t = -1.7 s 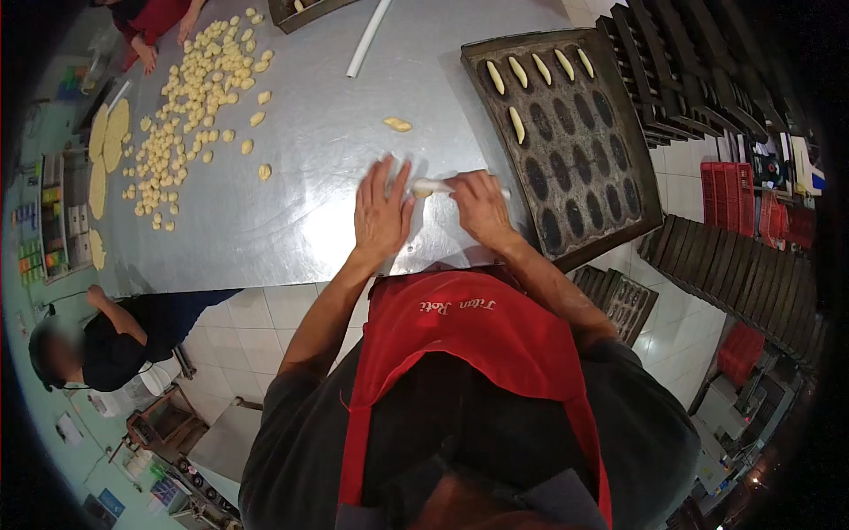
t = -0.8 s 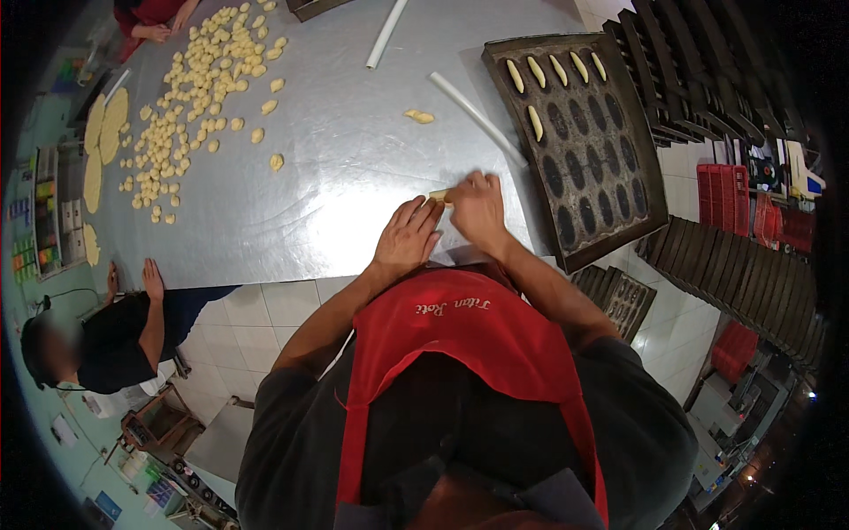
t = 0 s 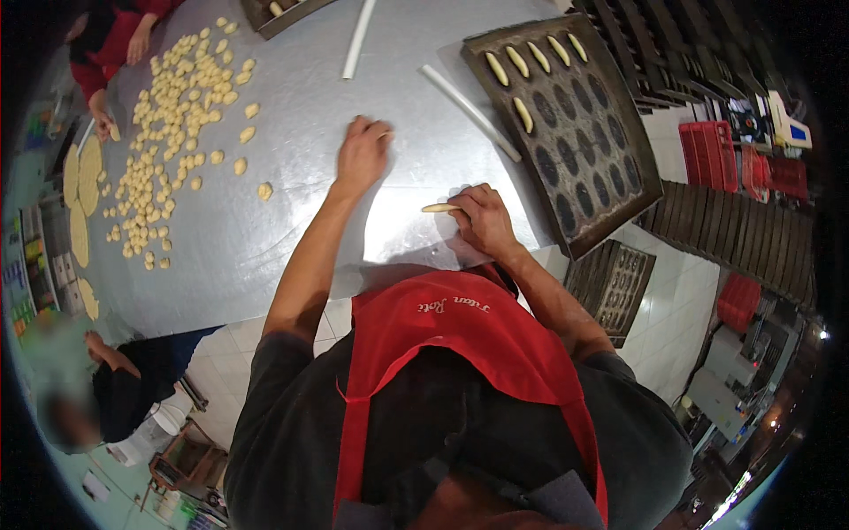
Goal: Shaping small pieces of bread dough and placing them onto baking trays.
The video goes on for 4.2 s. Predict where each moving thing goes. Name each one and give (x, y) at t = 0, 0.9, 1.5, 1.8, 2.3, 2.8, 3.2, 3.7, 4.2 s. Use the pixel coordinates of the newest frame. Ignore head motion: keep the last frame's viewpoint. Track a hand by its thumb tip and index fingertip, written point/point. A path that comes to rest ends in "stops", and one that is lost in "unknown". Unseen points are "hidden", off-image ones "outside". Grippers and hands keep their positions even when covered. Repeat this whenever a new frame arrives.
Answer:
white rolling pin: (471, 113) (470, 172) (444, 174) (469, 136) (469, 136) (469, 136) (469, 136) (459, 166) (451, 206)
small dough piece: (442, 208) (544, 104) stops
small dough piece: (383, 132) (430, 187) (427, 188) (430, 201) (427, 204) (423, 207) (616, 85) (566, 98) (566, 98)
small dough piece: (264, 191) (264, 191) (264, 191) (264, 191) (264, 191) (317, 199) (353, 205) (425, 185) (421, 188)
left hand: (386, 137)/(388, 129) (418, 202)/(417, 172) (431, 232)/(430, 207) (419, 228)/(425, 188) (287, 207)/(274, 198) (322, 196)/(314, 193) (351, 199)/(347, 196) (424, 208)/(421, 186) (429, 228)/(416, 195)
right hand: (453, 218)/(453, 198) (458, 172)/(453, 150) (459, 192)/(458, 170) (451, 214)/(435, 184) (404, 231)/(406, 184) (430, 215)/(427, 189) (584, 90)/(597, 84) (457, 178)/(454, 161) (447, 210)/(445, 187)

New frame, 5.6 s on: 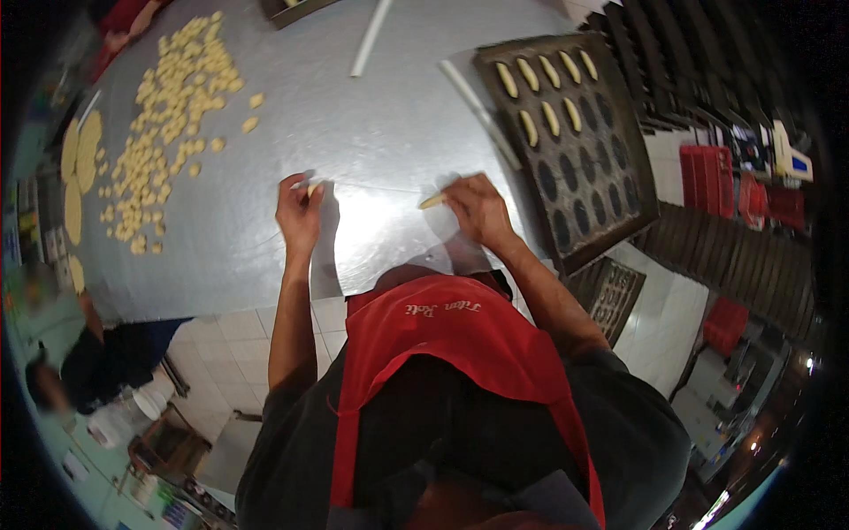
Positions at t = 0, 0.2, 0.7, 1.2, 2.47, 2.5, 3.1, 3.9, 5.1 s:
white rolling pin: (482, 114) (482, 114) (482, 109) (427, 179) (498, 123) (498, 123) (498, 123) (452, 176) (476, 148)
small dough piece: (435, 200) (581, 89) (590, 111) stops
small dough piece: (312, 191) (326, 212) (422, 193) (416, 191) hidden hidden (637, 80) (605, 106) (605, 106)
small dough piece: (249, 125) (249, 125) (249, 125) (249, 125) (258, 126) (262, 127) (300, 228) (418, 196) hidden
left hand: (317, 185)/(308, 181) (333, 208)/(326, 201) (422, 194)/(415, 171) (390, 167)/(374, 133) (264, 127)/(249, 117) (270, 126)/(255, 114) (302, 224)/(298, 220) (413, 219)/(402, 186) (410, 248)/(411, 225)
right hand: (453, 210)/(450, 194) (581, 113)/(588, 105) (465, 135)/(470, 113) (422, 187)/(427, 158) (382, 201)/(387, 158) (381, 200)/(388, 156) (633, 101)/(641, 99) (463, 190)/(460, 174) (409, 198)/(402, 178)

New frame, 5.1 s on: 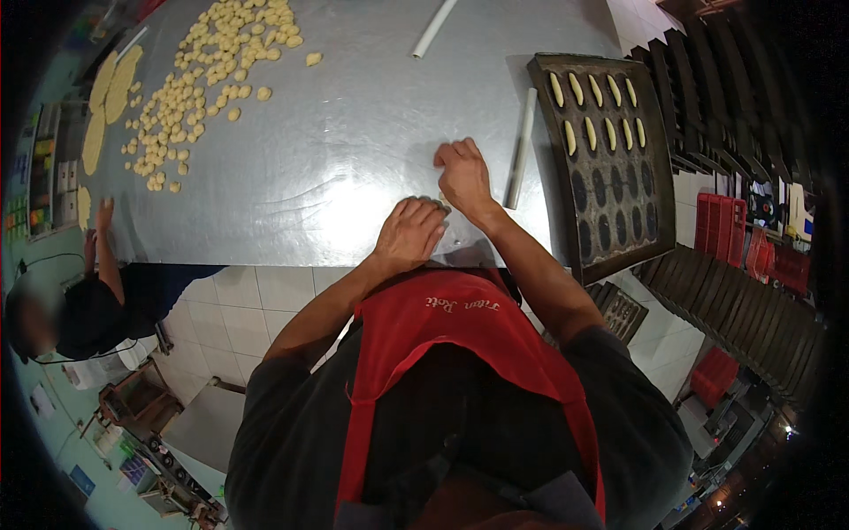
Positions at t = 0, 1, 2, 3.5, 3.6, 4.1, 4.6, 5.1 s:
white rolling pin: (521, 148) (521, 148) (477, 171) (545, 133) (545, 133) (545, 133) (535, 129) (464, 188)
small dough piece: hidden (509, 178) (580, 187) stops
small dough piece: (313, 58) (351, 149) (463, 181) (447, 197) (456, 199) (607, 177) (600, 185) (600, 185)
small dough piece: (233, 114) (233, 114) (233, 114) (256, 110) (279, 119) (358, 172) (386, 205) (429, 186)
left hand: (438, 231)/(443, 209) (349, 147)/(343, 141) (442, 143)/(428, 103) (264, 109)/(253, 110) (287, 118)/(280, 118) (357, 171)/(351, 157) (384, 206)/(378, 193) (421, 207)/(422, 172)
right hand: (444, 183)/(440, 164) (515, 189)/(517, 180) (466, 179)/(466, 154) (432, 199)/(443, 166) (455, 208)/(461, 184) (615, 190)/(625, 183) (508, 131)/(523, 101) (463, 188)/(453, 175)

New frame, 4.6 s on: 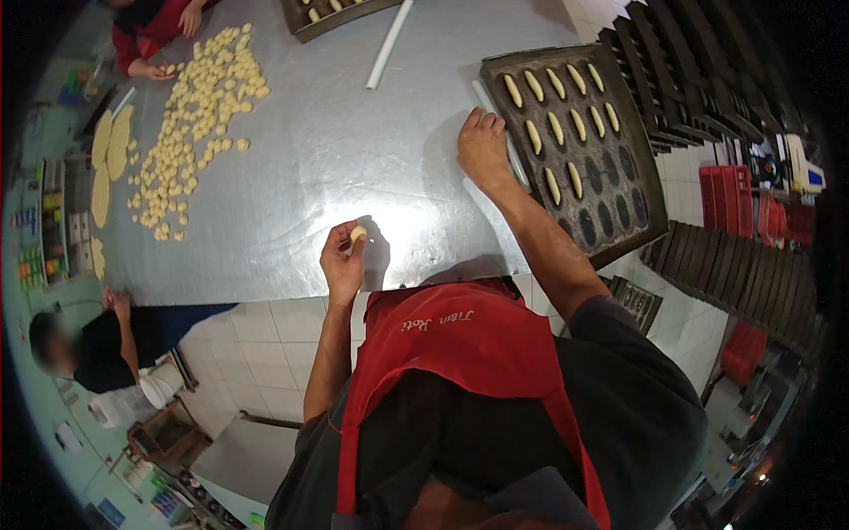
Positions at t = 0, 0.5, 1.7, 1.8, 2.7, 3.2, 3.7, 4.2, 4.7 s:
white rolling pin: (501, 135) (436, 206) (467, 132) (467, 132) (467, 132) (468, 124) (413, 184) (441, 141) (441, 141)
small dough piece: (358, 235) (393, 211) hidden hidden (583, 148) (595, 172) stops
small dough piece: (225, 143) (225, 143) (225, 143) (225, 143) (303, 217) (403, 197) (398, 197) (404, 204) (404, 210)
left hand: (361, 235)/(355, 223) (395, 231)/(389, 198) (366, 226)/(361, 216) (312, 211)/(305, 203) (302, 214)/(302, 211) (402, 199)/(395, 175) (374, 167)/(357, 136) (399, 210)/(390, 181) (329, 210)/(324, 198)
right hand: (473, 143)/(482, 110) (435, 207)/(423, 196) (373, 209)/(370, 184) (370, 234)/(365, 196) (590, 168)/(596, 159) (465, 141)/(469, 120) (412, 180)/(410, 155) (421, 197)/(404, 176) (376, 218)/(371, 179)

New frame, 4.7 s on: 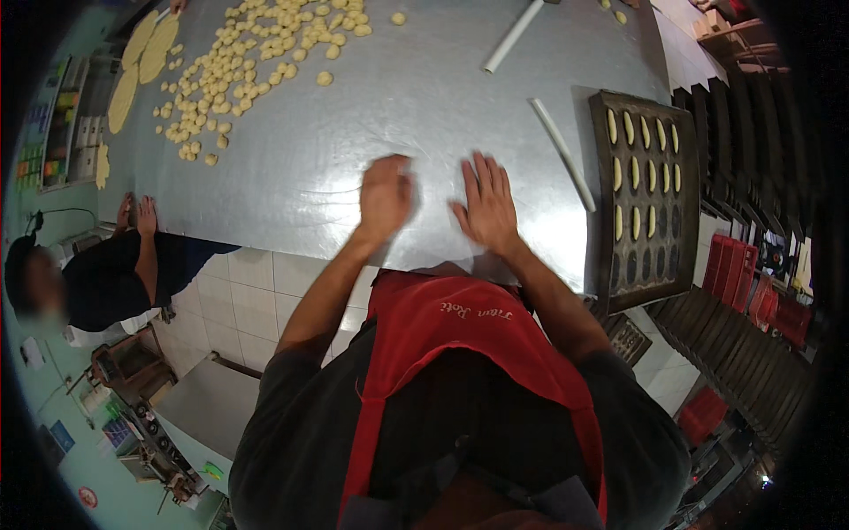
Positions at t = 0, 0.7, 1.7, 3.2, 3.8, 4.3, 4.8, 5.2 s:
white rolling pin: (564, 152) (564, 152) (561, 179) (557, 166) (557, 166) (557, 166) (535, 210) (511, 229)
small dough piece: (490, 203) (485, 208) (665, 221) stops
small dough piece: hidden (339, 122) (490, 197) hidden (517, 203) (675, 219) stops
small dough piece: (324, 78) (324, 78) (324, 78) (324, 78) (383, 153) (408, 193) (499, 204) (489, 202)
left hand: (407, 178)/(406, 164) (339, 125)/(333, 117) (479, 216)/(482, 191) (333, 122)/(323, 116) (383, 156)/(374, 144) (397, 186)/(391, 172) (482, 214)/(489, 180) (472, 227)/(473, 190)
right hand: (456, 201)/(463, 160) (501, 223)/(501, 207) (538, 180)/(542, 165) (452, 214)/(466, 173) (526, 212)/(528, 200) (672, 230)/(682, 222) (515, 206)/(514, 191) (498, 231)/(502, 213)

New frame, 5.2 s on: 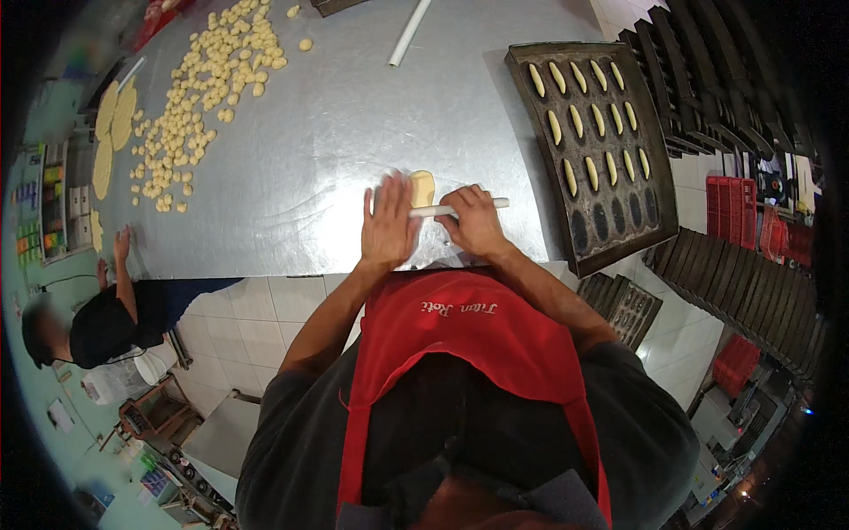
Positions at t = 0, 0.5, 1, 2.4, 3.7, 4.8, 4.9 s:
white rolling pin: (444, 209) (500, 122) (500, 122) (501, 133) (518, 135) stops
small dough piece: (422, 189) (422, 198) hidden (583, 228) stops
small dough piece: (257, 90) (257, 90) (257, 90) (435, 181) hidden (640, 205) hidden
left hand: (415, 218)/(405, 182) (419, 232)/(422, 205) (260, 162)/(256, 155) (432, 211)/(435, 185) (407, 214)/(406, 201) (315, 171)/(309, 163) (321, 169)/(318, 160)
right hand: (445, 216)/(445, 198) (439, 221)/(426, 199) (395, 210)/(402, 167) (493, 144)/(500, 128) (407, 180)/(408, 159) (624, 221)/(644, 215) (609, 231)/(620, 217)

